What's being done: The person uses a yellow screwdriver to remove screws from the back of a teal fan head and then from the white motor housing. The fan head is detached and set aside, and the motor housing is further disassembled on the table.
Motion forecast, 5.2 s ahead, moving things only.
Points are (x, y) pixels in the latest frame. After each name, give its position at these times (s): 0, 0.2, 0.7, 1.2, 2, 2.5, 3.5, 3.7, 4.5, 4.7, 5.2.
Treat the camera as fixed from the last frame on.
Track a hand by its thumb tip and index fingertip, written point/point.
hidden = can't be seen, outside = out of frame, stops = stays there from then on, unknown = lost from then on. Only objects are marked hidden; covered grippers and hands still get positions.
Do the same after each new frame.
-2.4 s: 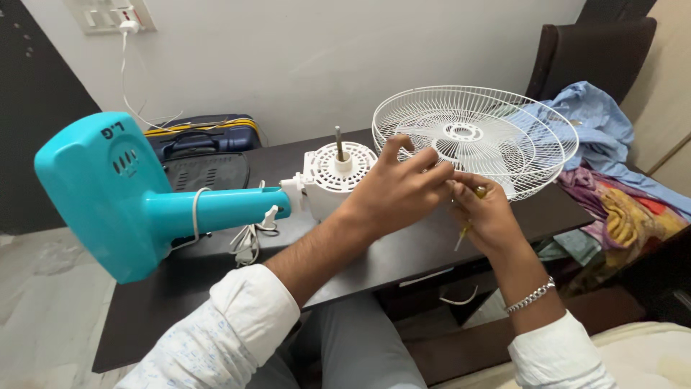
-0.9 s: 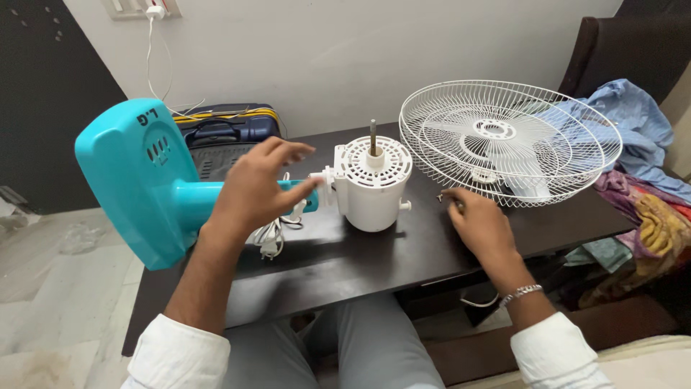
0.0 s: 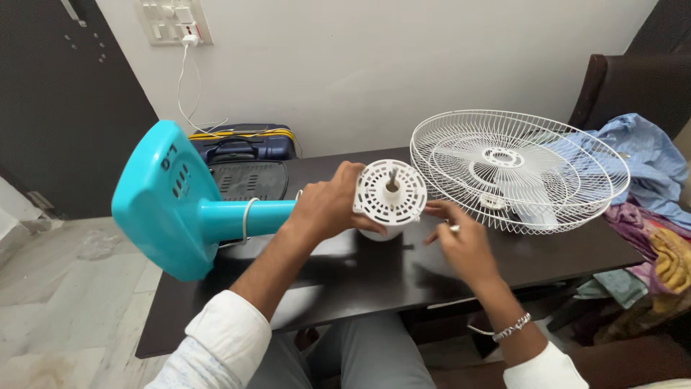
yellow screwdriver: (451, 227) (457, 252) (413, 247) (404, 253) (422, 243) (423, 243) (422, 226) (423, 222) (402, 221) (417, 225) (410, 220)
right hand: (441, 225)/(433, 200) (487, 222)/(466, 223) (415, 255)/(417, 235) (410, 261)/(411, 253) (419, 245)/(414, 225) (421, 244)/(416, 223) (417, 222)/(442, 219) (420, 219)/(443, 214) (443, 240)/(422, 254) (439, 229)/(434, 221) (408, 226)/(426, 216)

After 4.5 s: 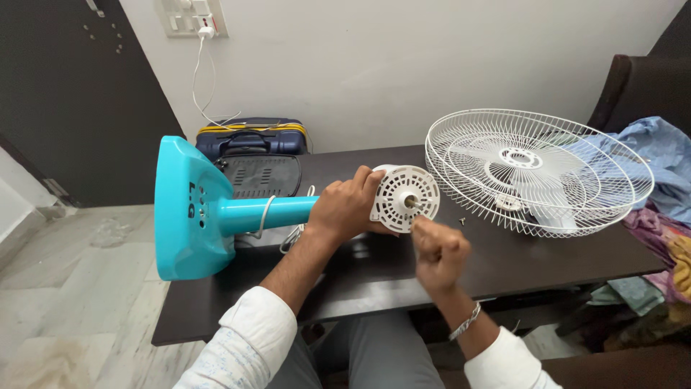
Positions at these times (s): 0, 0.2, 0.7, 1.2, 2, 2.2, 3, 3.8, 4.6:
yellow screwdriver: (418, 219) (434, 223) (427, 218) (423, 226) (423, 225) (426, 225) (416, 224) (428, 222) (423, 226)
right hand: (461, 240)/(437, 254) (457, 229)/(451, 220) (424, 224)/(443, 215) (418, 246)/(431, 227) (427, 236)/(433, 220) (435, 233)/(437, 215) (402, 242)/(409, 226) (430, 228)/(431, 208) (414, 232)/(422, 214)

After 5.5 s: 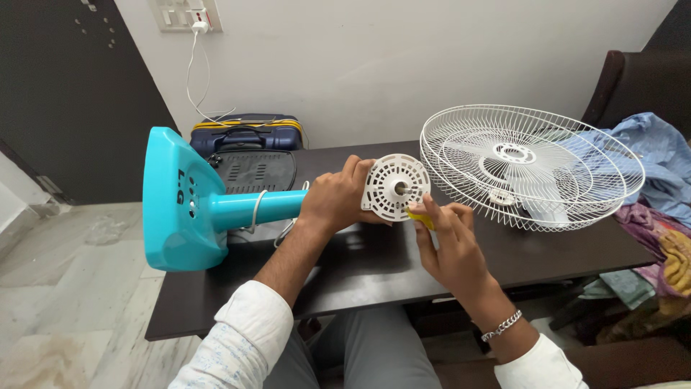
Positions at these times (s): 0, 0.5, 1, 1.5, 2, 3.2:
yellow screwdriver: (419, 218) (416, 216) (419, 213) (409, 227) (416, 206) (423, 189)
right hand: (413, 224)/(425, 195) (412, 221)/(423, 196) (412, 220)/(426, 193) (393, 234)/(403, 206) (418, 220)/(422, 198) (406, 192)/(426, 154)

